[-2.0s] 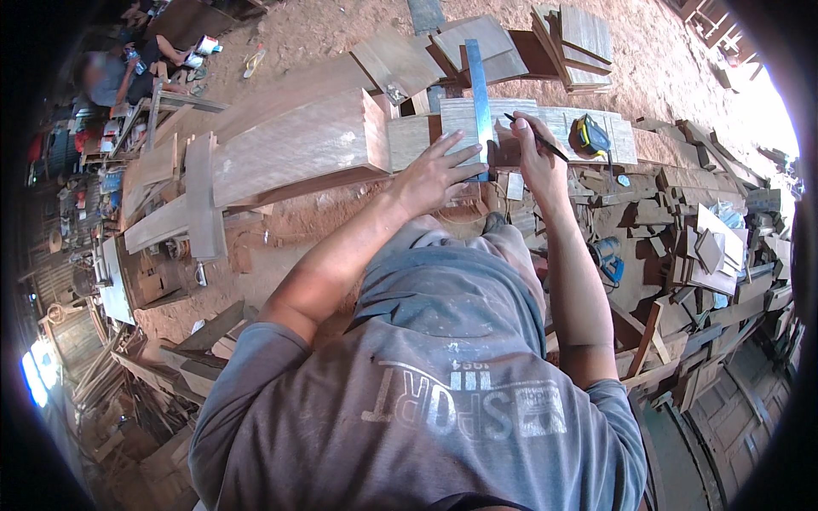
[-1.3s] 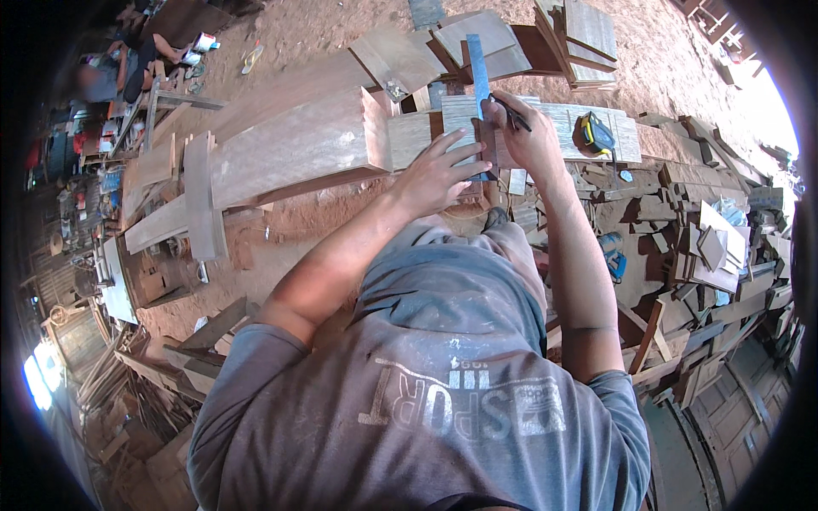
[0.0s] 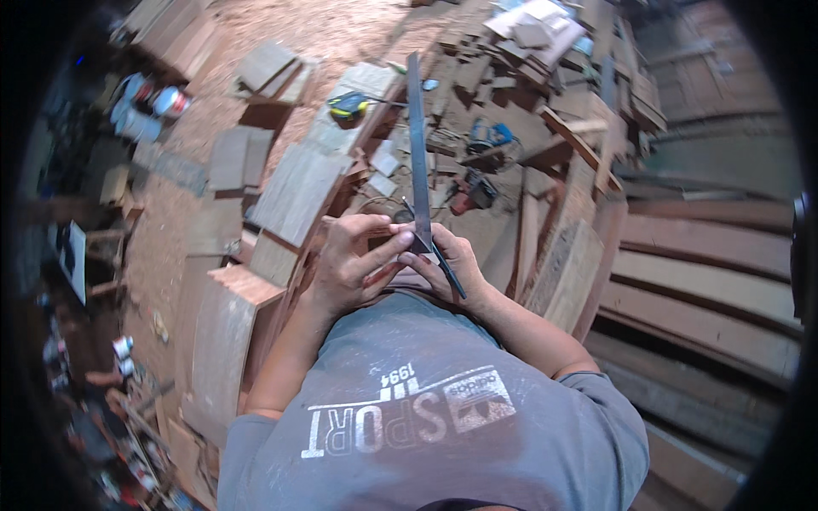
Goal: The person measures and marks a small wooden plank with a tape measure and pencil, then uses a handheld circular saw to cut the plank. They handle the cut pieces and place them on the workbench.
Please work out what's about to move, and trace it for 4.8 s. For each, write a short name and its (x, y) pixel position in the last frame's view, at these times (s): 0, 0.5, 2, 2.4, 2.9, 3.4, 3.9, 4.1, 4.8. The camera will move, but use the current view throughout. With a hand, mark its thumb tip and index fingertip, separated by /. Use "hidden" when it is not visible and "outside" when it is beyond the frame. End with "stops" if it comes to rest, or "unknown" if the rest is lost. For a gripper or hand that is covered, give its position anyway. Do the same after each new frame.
metal try square: (418, 153) (559, 314) hidden hidden hidden hidden hidden hidden hidden
yellow and black tape measure: (348, 105) (348, 105) (211, 235) (205, 243) stops
small grey wooden plank: (300, 193) (300, 193) (300, 193) (300, 193) (300, 193) (300, 193) (300, 193) (301, 191) (350, 116)
left hand: (400, 267)/(404, 232) (384, 272)/(381, 242) outside outside outside outside (310, 235)/(293, 234) (284, 222)/(271, 232) (329, 143)/(324, 151)
right hand: (406, 259)/(405, 226) (557, 316)/(563, 309) (223, 253)/(211, 226) (227, 232)/(209, 219) (362, 146)/(356, 139) (361, 200)/(363, 193) (371, 158)/(365, 169) (355, 156)/(353, 165) (397, 99)/(393, 102)

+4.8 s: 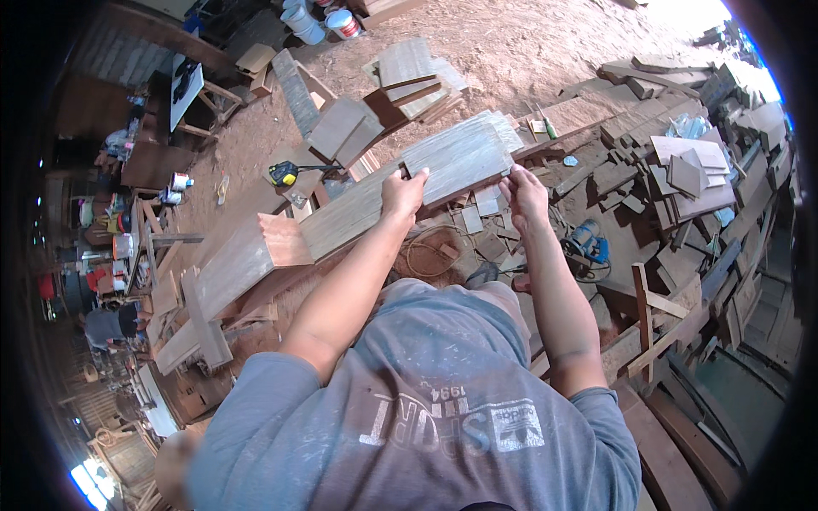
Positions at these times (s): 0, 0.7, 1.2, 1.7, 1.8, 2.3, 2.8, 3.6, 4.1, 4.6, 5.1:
small grey wooden plank: (456, 158) (488, 140) stops
large braced wooden square: (656, 317) (654, 315) (689, 296) (674, 228) (668, 219) (657, 201) (653, 202) (522, 173) (451, 160) stops
left hand: (426, 169)/(420, 172) (451, 149)/(444, 154) (402, 97)/(391, 121) (414, 77)/(414, 104) (413, 77)/(416, 104) (392, 93)/(403, 115) (361, 107)/(374, 125) (352, 137)/(352, 145) (457, 150)/(423, 108) (452, 143)/(425, 101) (446, 136)/(427, 104)
right hand: (514, 166)/(511, 165) (630, 355)/(647, 362) (658, 338)/(666, 347) (652, 287)/(662, 285) (646, 277)/(655, 274) (632, 265)/(644, 258) (622, 263)/(636, 255) (559, 238)/(581, 210) (492, 228)/(510, 196) (491, 220)/(509, 191) (491, 217)/(509, 187)

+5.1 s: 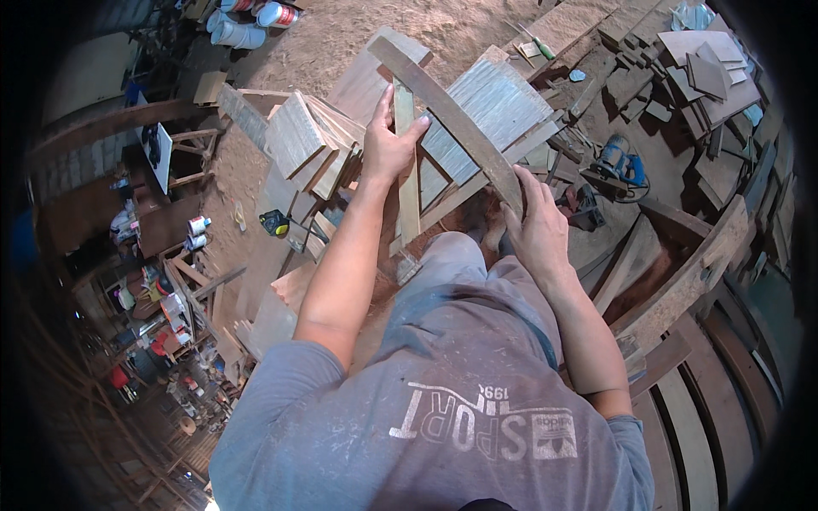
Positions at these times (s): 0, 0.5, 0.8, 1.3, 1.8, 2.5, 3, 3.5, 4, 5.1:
large braced wooden square: (445, 151) (448, 147) (449, 144) (446, 143) (445, 148) (440, 152) (446, 169) (718, 244) (701, 268) (689, 284)
left hand: (427, 121)/(392, 87) (425, 122)/(390, 90) (422, 119)/(387, 89) (420, 121)/(388, 93) (417, 120)/(387, 90) (412, 126)/(384, 97) (407, 127)/(384, 102) (423, 137)/(391, 122) (441, 138)/(410, 126) (483, 195)/(445, 126)
right hand: (508, 208)/(520, 168) (507, 207)/(518, 165) (508, 208)/(518, 167) (506, 212)/(517, 171) (505, 213)/(517, 171) (500, 221)/(512, 180) (511, 238)/(527, 197) (689, 286)/(706, 294) (679, 299)/(687, 310) (549, 117)/(554, 114)

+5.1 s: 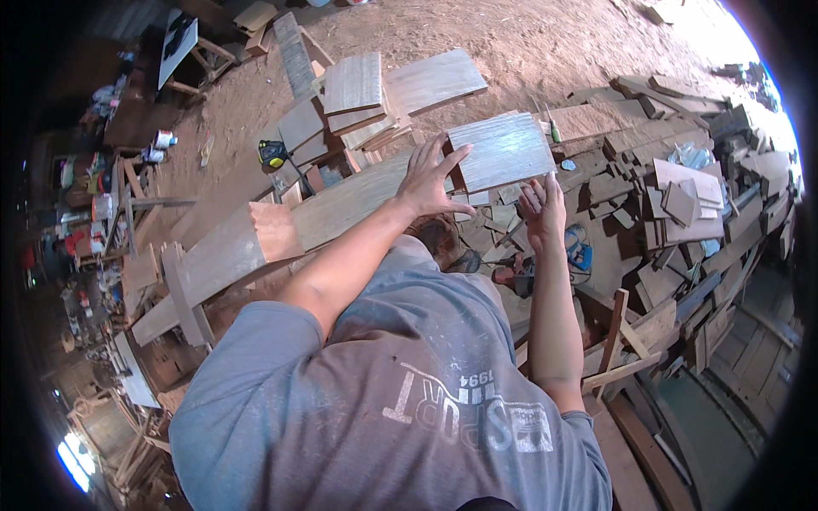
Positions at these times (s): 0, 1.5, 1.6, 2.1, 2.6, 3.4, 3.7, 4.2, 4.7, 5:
left hand: (472, 215)/(471, 146) (466, 162)/(455, 155) (465, 162)/(455, 155) (466, 160)/(459, 153) (466, 160)/(456, 151) (457, 181)/(459, 164) (455, 182)/(459, 164) (472, 200)/(448, 143) (475, 199)/(469, 139) (475, 201)/(469, 140)
right hand: (549, 179)/(549, 180) (525, 164)/(550, 156) (526, 164)/(550, 156) (525, 162)/(550, 155) (525, 162)/(550, 154) (526, 160)/(542, 157) (527, 160)/(540, 159) (533, 160)/(552, 159) (518, 167)/(556, 173) (521, 170)/(554, 178)

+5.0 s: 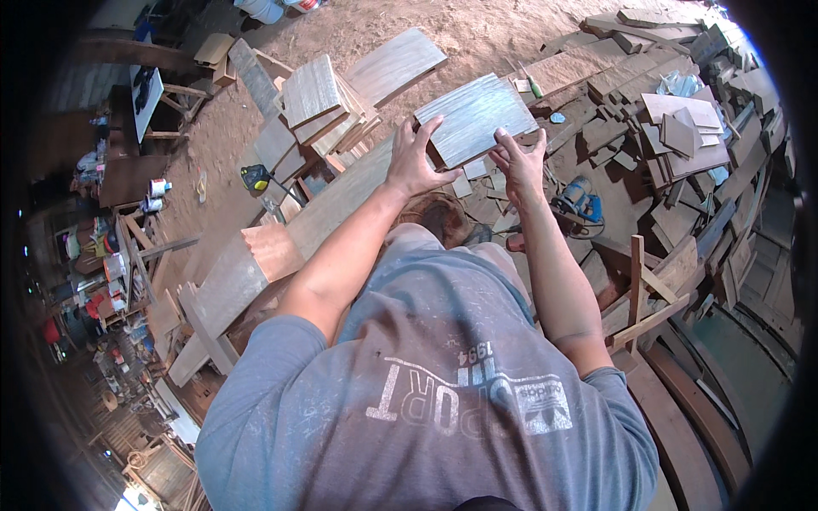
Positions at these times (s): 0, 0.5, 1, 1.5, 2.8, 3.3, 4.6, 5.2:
small grey wooden plank: (476, 120) (488, 108) (502, 92) (496, 94) (474, 97) (437, 92) (492, 93) (497, 90)
red handheld circular saw: (518, 241) (518, 241) (518, 241) (518, 241) (518, 241) (525, 236) (522, 246) (517, 264)
left hand: (461, 176)/(439, 116) (476, 160)/(455, 102) (490, 140)/(468, 85) (485, 144)/(464, 87) (458, 152)/(447, 104) (436, 167)/(411, 112) (476, 147)/(460, 99) (479, 142)/(464, 98)
right hand: (500, 133)/(538, 134) (511, 117)/(542, 119) (526, 96)/(540, 98) (518, 100)/(541, 107) (513, 188)/(506, 192) (510, 208)/(512, 212) (533, 251)/(539, 249) (533, 259)/(532, 259)

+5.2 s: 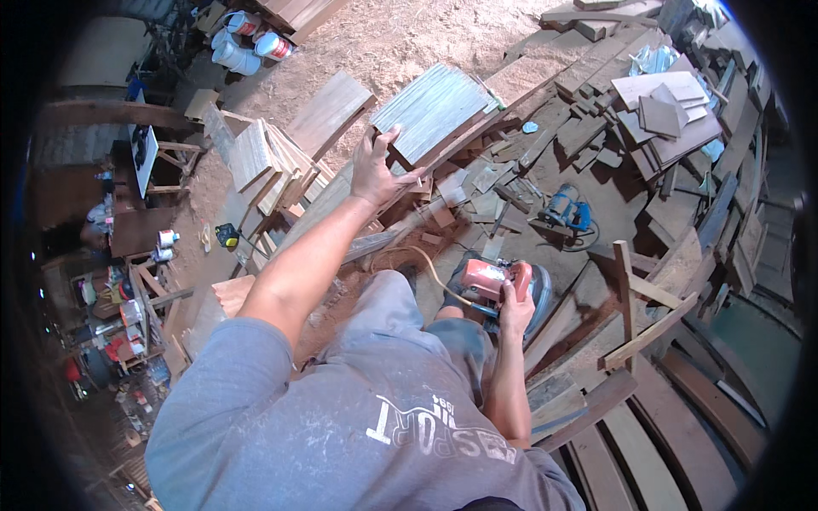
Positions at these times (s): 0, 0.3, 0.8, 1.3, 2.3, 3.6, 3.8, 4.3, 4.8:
red handheld circular saw: (502, 289) (523, 268) (510, 242) (480, 193) (492, 183) stops
left hand: (422, 172)/(396, 130) (425, 173)/(400, 127) (431, 170)/(409, 123) (433, 174)/(416, 124) (434, 167)/(417, 121) stops
right hand: (508, 283)/(509, 283) (519, 279)/(530, 264) (509, 261)/(520, 251) (476, 205)/(485, 199) (481, 183)/(492, 180) (482, 172)/(487, 182) stops

